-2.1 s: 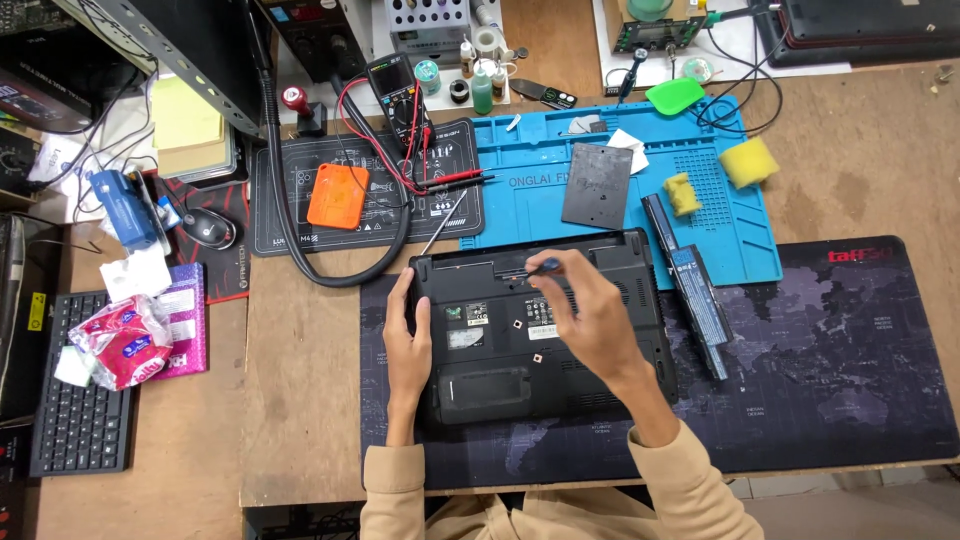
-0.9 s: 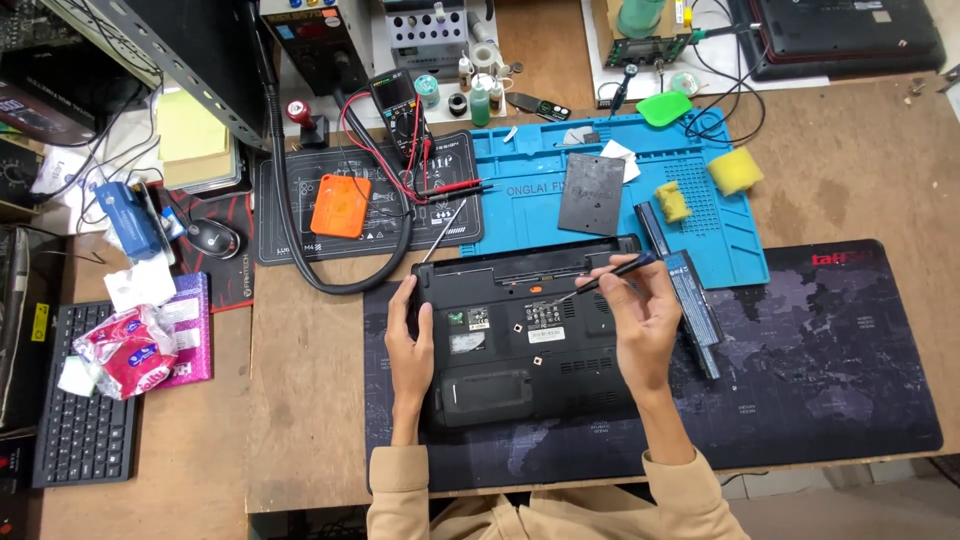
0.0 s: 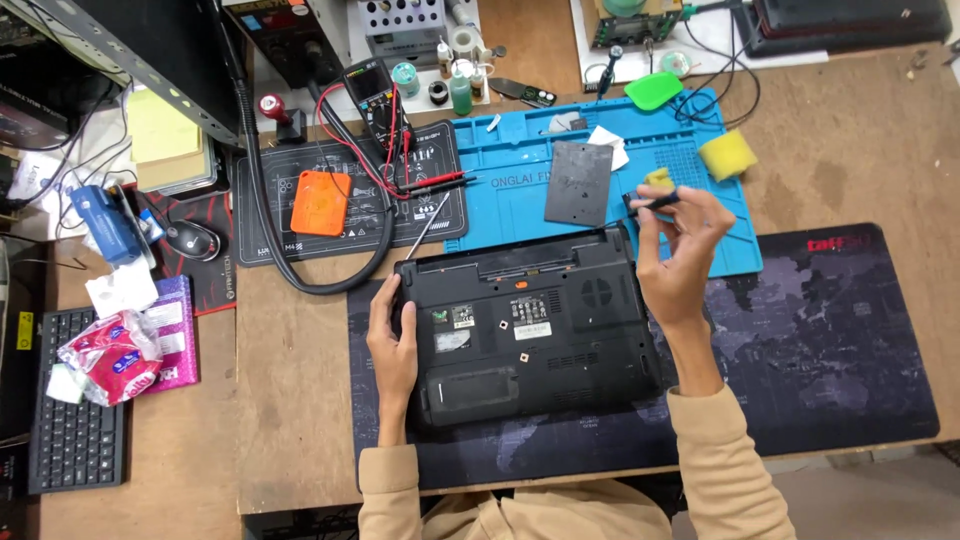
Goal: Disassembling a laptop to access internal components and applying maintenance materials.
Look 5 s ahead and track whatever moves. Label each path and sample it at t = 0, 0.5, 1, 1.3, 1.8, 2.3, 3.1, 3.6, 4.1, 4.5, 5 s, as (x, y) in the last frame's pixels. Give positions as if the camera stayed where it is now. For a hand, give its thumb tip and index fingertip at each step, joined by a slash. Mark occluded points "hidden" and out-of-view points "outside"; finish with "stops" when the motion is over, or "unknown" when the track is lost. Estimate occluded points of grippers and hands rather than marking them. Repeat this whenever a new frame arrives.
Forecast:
blue-handled screwdriver: (642, 208) (639, 202) (626, 206) (634, 210) (626, 204) (465, 199) (457, 187) (485, 155) (644, 200) (647, 213) (649, 212)
left hand: (407, 304)/(396, 276) (408, 303)/(397, 275) (408, 303)/(398, 276) (407, 302)/(396, 274) (405, 286)/(399, 271) (242, 251)/(236, 248) (226, 238)/(217, 242) (238, 241)/(209, 234) (468, 239)/(466, 236) (458, 233)/(456, 236) (453, 231)/(452, 235)
right hand: (644, 210)/(683, 190) (641, 199)/(671, 177) (618, 206)/(649, 189) (623, 203)/(664, 196) (618, 197)/(652, 190) (466, 210)/(464, 199) (460, 197)/(467, 211) (474, 173)/(474, 167) (633, 193)/(642, 176) (648, 205)/(668, 190) (647, 204)/(670, 187)

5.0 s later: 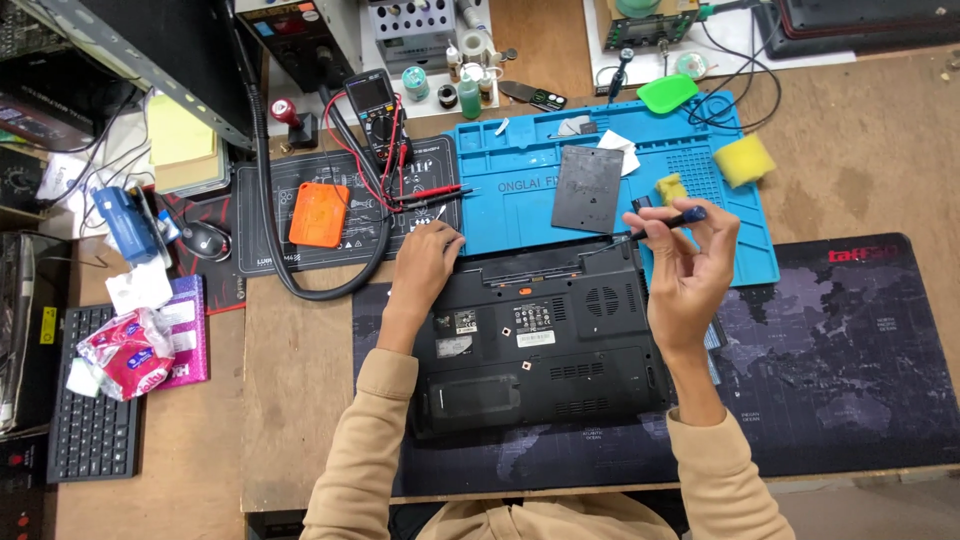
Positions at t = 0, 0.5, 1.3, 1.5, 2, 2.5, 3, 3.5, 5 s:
blue-handled screwdriver: (658, 226) (646, 205) (647, 201) (651, 199) (636, 208) (640, 206) (632, 198) (631, 203) (662, 227)
left hand: (462, 238)/(461, 242) (560, 248)/(573, 236) (618, 223)/(638, 211) (618, 224)/(638, 212) (625, 224)/(649, 215) (636, 217)/(643, 213) (633, 207)/(626, 214) (630, 211)/(618, 214) (577, 265)/(579, 242)
right hand: (657, 218)/(680, 201) (646, 190)/(681, 177) (642, 196)/(673, 182) (645, 195)/(679, 182) (616, 201)/(652, 188) (639, 195)/(648, 193) (621, 199)/(641, 183) (623, 200)/(647, 192) (698, 217)/(748, 210)

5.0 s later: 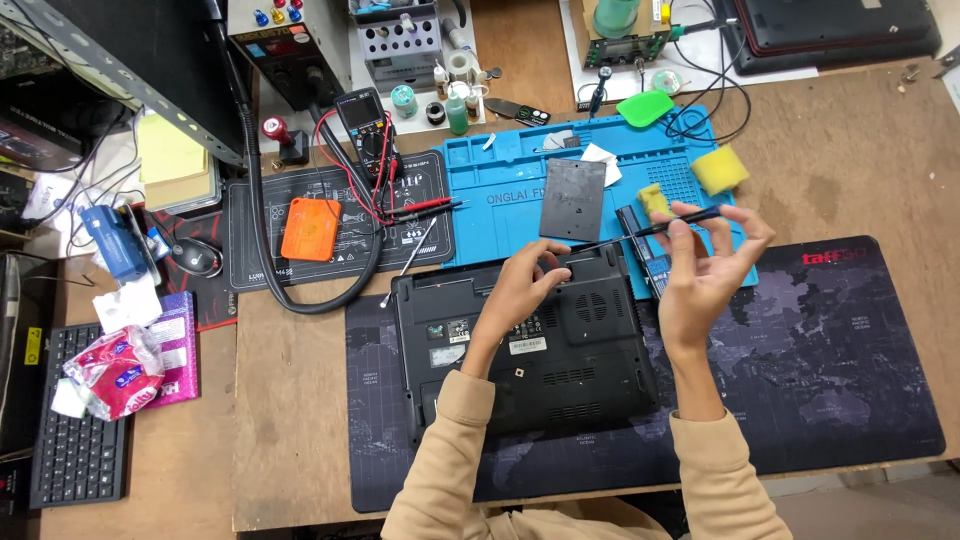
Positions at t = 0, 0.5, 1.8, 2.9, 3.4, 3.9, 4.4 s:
blue-handled screwdriver: (648, 231) (650, 235) (564, 266) (551, 276) (556, 328) stops
left hand: (568, 271)/(570, 249) (548, 264)/(548, 275) (476, 180)/(476, 179) (510, 238)/(518, 229) (522, 258)/(532, 248) (534, 260)/(536, 253) (533, 262)/(537, 252)
right hand: (681, 220)/(727, 212) (686, 223)/(726, 218) (571, 270)/(573, 251) (554, 278)/(546, 251) (537, 278)/(530, 259) (612, 173)/(611, 154) (609, 161)/(612, 162)

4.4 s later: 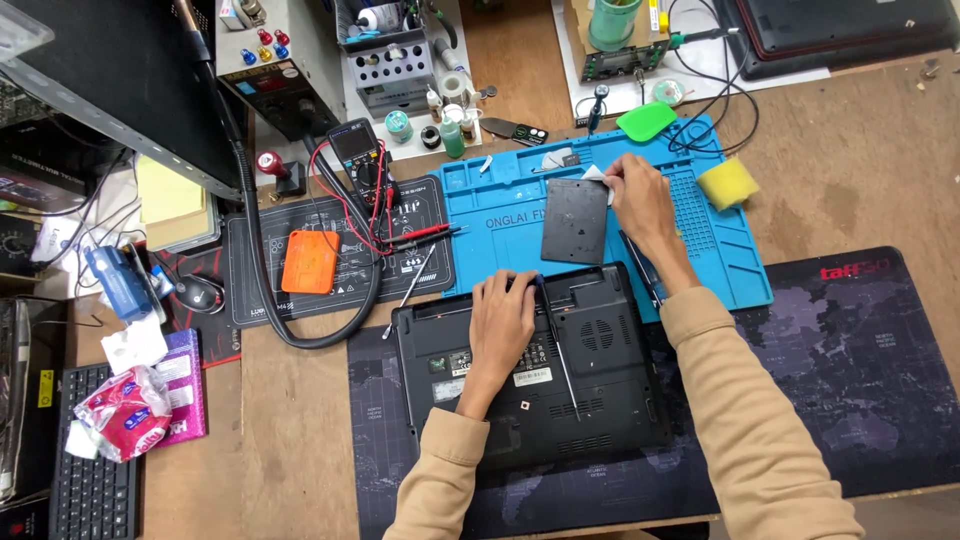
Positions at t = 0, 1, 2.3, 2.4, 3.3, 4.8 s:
white tissue: (600, 180) (506, 262) (517, 207) (520, 208) (500, 282) (542, 292)
small bottle of green liquid: (453, 137) (453, 137) (445, 142) (449, 145) (482, 306) (497, 331)
left hand: (531, 289)/(535, 278) (506, 260)/(510, 271) (457, 149)/(437, 136) (461, 152)/(440, 138) (492, 318)/(488, 276) (509, 348)/(511, 282)
right hand: (607, 178)/(610, 178) (511, 257)/(512, 234) (518, 201)/(512, 192) (519, 203)/(511, 198) (469, 285)/(472, 278) (505, 284)/(512, 294)

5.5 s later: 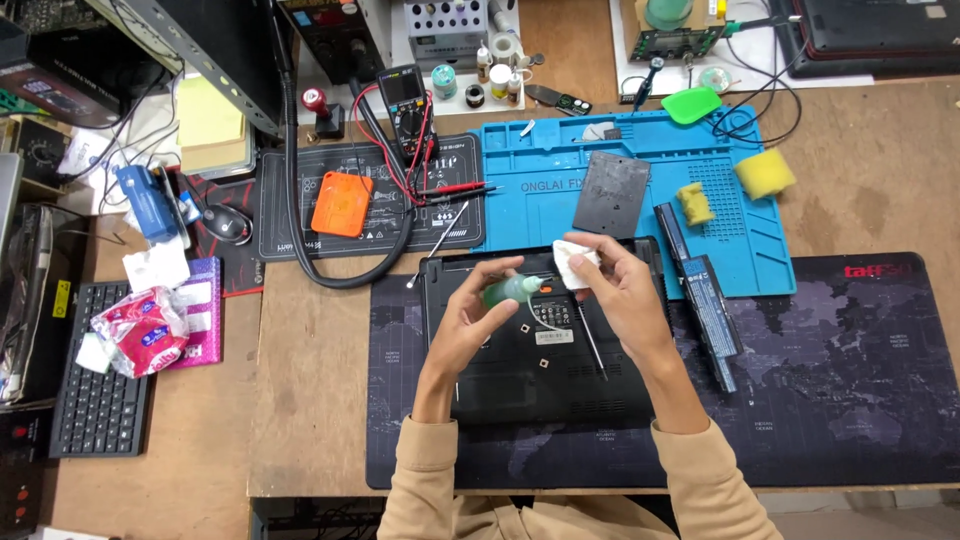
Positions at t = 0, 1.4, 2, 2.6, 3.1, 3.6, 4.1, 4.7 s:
white tissue: (574, 262) (608, 211) (549, 275) (548, 277) (550, 276) (560, 247) (602, 138) (614, 153)
small bottle of green liquid: (511, 289) (519, 270) (500, 269) (504, 271) (503, 271) (526, 255) (539, 199) (536, 205)
dark gray laptop cover panel: (610, 195) (647, 190) stops
left hand: (515, 303)/(516, 258) (522, 277)/(519, 253) (508, 272)/(504, 250) (516, 275)/(514, 255) (512, 274)/(510, 254) (536, 275)/(533, 236) (548, 211)/(549, 182) (546, 223)/(538, 192)
right hand: (573, 261)/(565, 232) (621, 192)/(614, 197) (556, 270)/(551, 253) (558, 272)/(552, 254) (558, 272)/(552, 253) (568, 243)/(561, 228) (612, 149)/(607, 148) (601, 175)/(606, 160)

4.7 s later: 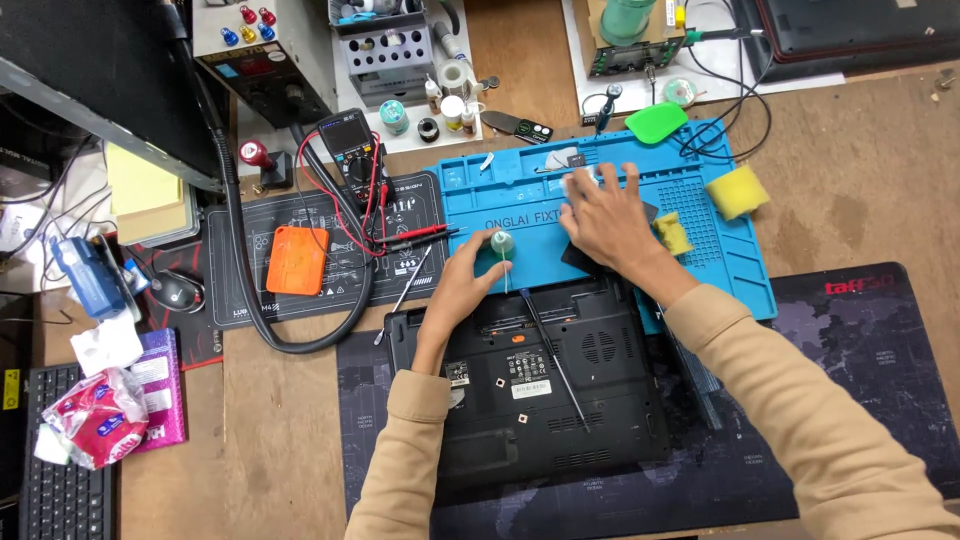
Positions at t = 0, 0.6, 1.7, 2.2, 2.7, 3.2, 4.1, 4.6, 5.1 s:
white tissue: (579, 180) (566, 183) (526, 186) (508, 189) (529, 185) (484, 190) (500, 190) (565, 187) (452, 170)
right hand: (567, 205)/(571, 186) (573, 212)/(552, 188) (533, 190)/(527, 182) (529, 206)/(501, 197) (558, 208)/(527, 196) (518, 208)/(479, 197) (516, 193)/(501, 200) (576, 194)/(564, 195) (463, 179)/(457, 177)

